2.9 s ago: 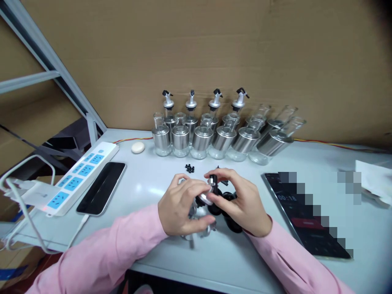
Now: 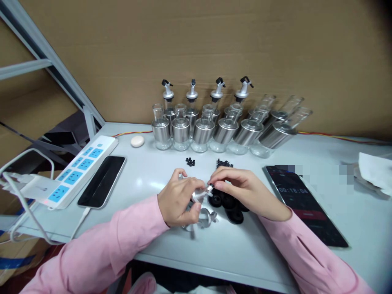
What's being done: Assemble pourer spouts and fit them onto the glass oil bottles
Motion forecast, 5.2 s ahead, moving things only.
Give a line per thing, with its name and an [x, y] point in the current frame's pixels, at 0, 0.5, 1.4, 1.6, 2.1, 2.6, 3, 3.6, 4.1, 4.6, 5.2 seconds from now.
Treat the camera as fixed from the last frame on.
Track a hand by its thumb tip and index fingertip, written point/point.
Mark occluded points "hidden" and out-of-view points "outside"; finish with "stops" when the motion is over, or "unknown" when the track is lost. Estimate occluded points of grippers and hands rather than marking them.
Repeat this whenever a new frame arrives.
silver pourer spout: [200, 194] [200, 196] [197, 192] [194, 190] [176, 162] [183, 166] [195, 173] [204, 178] [198, 183] [197, 180] [204, 186]
small black spout cap: hidden hidden [206, 189] [204, 185] [182, 162] [187, 161] hidden hidden hidden hidden hidden
black round stopper: hidden hidden hidden hidden hidden hidden hidden [212, 178] [205, 185] [205, 181] [210, 188]
left hand: [197, 202]/[205, 191] [200, 203]/[204, 196] [210, 194]/[204, 188] [201, 184]/[201, 182] [181, 163]/[181, 161] [185, 168]/[189, 160] [192, 174]/[193, 170] [201, 182]/[199, 178] [196, 178]/[188, 184] [193, 173]/[187, 179] [201, 187]/[192, 181]
right hand: [213, 183]/[209, 187] [210, 182]/[210, 194] [207, 184]/[214, 201] [204, 186]/[202, 193] [208, 179]/[204, 181] [208, 178]/[205, 180] [209, 179]/[205, 179] [207, 182]/[214, 178] [203, 189]/[213, 194] [205, 186]/[209, 182] [205, 184]/[217, 188]

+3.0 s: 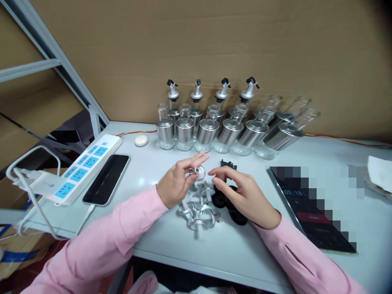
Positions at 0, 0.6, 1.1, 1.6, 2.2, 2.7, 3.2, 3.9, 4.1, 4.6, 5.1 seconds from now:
silver pourer spout: [199, 173] [209, 179] [203, 183] [201, 180] [208, 186] [203, 188] [190, 176] hidden hidden hidden hidden
black round stopper: hidden [217, 179] [210, 185] [209, 181] [214, 188] [212, 192] [246, 167] [238, 176] [235, 186] [231, 191] [231, 191]
left hand: [197, 174]/[198, 170] [206, 182]/[203, 178] [201, 177]/[192, 184] [198, 172]/[191, 179] [206, 187]/[196, 181] [201, 185]/[192, 183] [185, 165]/[177, 177] [204, 232]/[211, 192] [206, 230]/[212, 195] stops
right hand: [213, 179]/[209, 179] [211, 182]/[218, 179] [207, 189]/[217, 194] [209, 186]/[214, 182] [210, 184]/[221, 188] [209, 197]/[218, 210] [242, 174]/[251, 172] [236, 179]/[238, 175] [235, 188]/[230, 183] [231, 188]/[226, 190] [229, 187]/[227, 187]

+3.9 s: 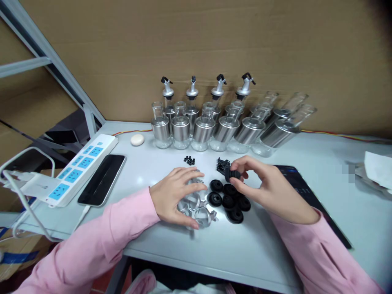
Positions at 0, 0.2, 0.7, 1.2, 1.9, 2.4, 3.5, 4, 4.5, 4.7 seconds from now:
black round stopper: [233, 175] [231, 184] [227, 189] [227, 189] hidden hidden hidden hidden hidden hidden
left hand: [199, 231]/[207, 190] [201, 229]/[208, 194] [204, 231]/[208, 196] [202, 229]/[207, 197] [202, 231]/[208, 198] [203, 230]/[207, 197] [202, 221]/[206, 199] [189, 205]/[194, 190] [83, 223]/[78, 221] [83, 213]/[83, 215]
right hand: [232, 177]/[233, 173] [230, 187]/[225, 181] [227, 187]/[222, 188] [224, 186]/[223, 185] [228, 226]/[209, 191] [228, 224]/[211, 197] [218, 206]/[213, 200] [219, 201]/[214, 192] [221, 190]/[216, 184] [221, 187]/[216, 183]

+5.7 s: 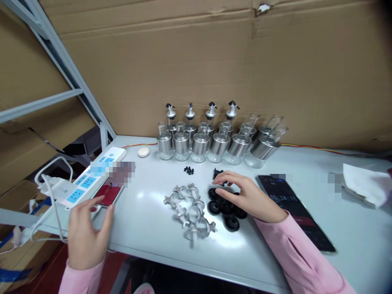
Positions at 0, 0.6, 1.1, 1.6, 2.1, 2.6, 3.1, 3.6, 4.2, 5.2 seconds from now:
glass oil bottle with steel sleeve: [172, 132] [172, 132] [172, 132] [175, 126] [259, 128] [250, 166] [242, 179] [243, 167] [247, 164] [160, 141]
silver pourer spout: [171, 112] [171, 112] [171, 112] [172, 101] [207, 82] [203, 143] [218, 159] [199, 144] [199, 140] [151, 122]
black spout lever: [170, 105] [170, 105] [170, 105] [170, 95] [185, 72] [189, 141] [211, 154] [187, 140] [197, 142] [151, 121]
right hand: [217, 189]/[213, 187] [219, 185]/[216, 185] [220, 182]/[217, 184] [223, 179]/[218, 179] [242, 169]/[295, 150] [275, 171]/[274, 159] [244, 161]/[235, 176] [272, 163]/[260, 160] [249, 162]/[235, 166] [255, 159]/[242, 161]

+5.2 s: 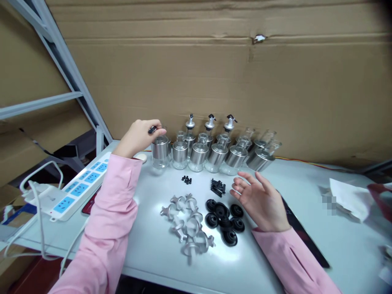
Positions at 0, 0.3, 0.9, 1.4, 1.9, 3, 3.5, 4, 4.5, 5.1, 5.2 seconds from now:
glass oil bottle with steel sleeve: [161, 149] [168, 140] stops
silver pourer spout: [153, 130] [156, 135] [154, 139] [174, 161] [201, 190] [205, 200] [202, 187] [199, 188] [200, 193] [204, 197] [204, 198]
black spout lever: [152, 129] [155, 134] [153, 139] hidden hidden [229, 192] [224, 186] hidden hidden hidden hidden
left hand: [165, 131]/[161, 135] [165, 135]/[164, 138] [164, 143]/[163, 131] [195, 192]/[208, 180] [205, 199]/[207, 184] [202, 199]/[206, 199] [204, 189]/[205, 187] [202, 189]/[204, 187] [207, 193]/[206, 193] [210, 198]/[207, 198] [209, 198]/[206, 200]
right hand: [253, 172]/[241, 174] [252, 172]/[240, 175] [248, 174]/[239, 174] [204, 196]/[205, 196] [209, 192]/[201, 189] [237, 182]/[224, 190] [225, 183]/[221, 180] [225, 180]/[223, 177] [219, 183]/[216, 182] [210, 194]/[210, 201] [210, 195]/[210, 202]

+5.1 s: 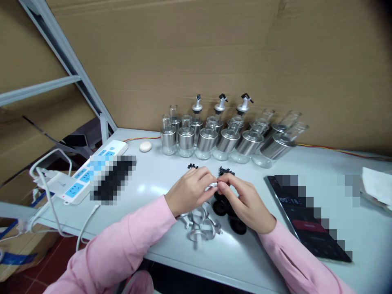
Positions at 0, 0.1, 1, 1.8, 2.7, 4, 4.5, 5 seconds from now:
silver pourer spout: [211, 185] [212, 186] hidden [184, 169] hidden [215, 189] [218, 195] [209, 197]
small black spout cap: hidden hidden [181, 171] [188, 168] [190, 167] hidden hidden hidden
left hand: [218, 187]/[215, 187] [218, 187]/[214, 188] [178, 170]/[179, 171] [187, 170]/[185, 171] [190, 170]/[188, 173] [218, 198]/[206, 186] [219, 193]/[199, 190] [210, 181]/[194, 193]
right hand: [219, 182]/[218, 190] [219, 183]/[218, 191] [221, 179]/[217, 184] [221, 180]/[216, 185] [221, 180]/[217, 185] [219, 181]/[224, 194] [224, 189]/[232, 203] [215, 205]/[229, 214]

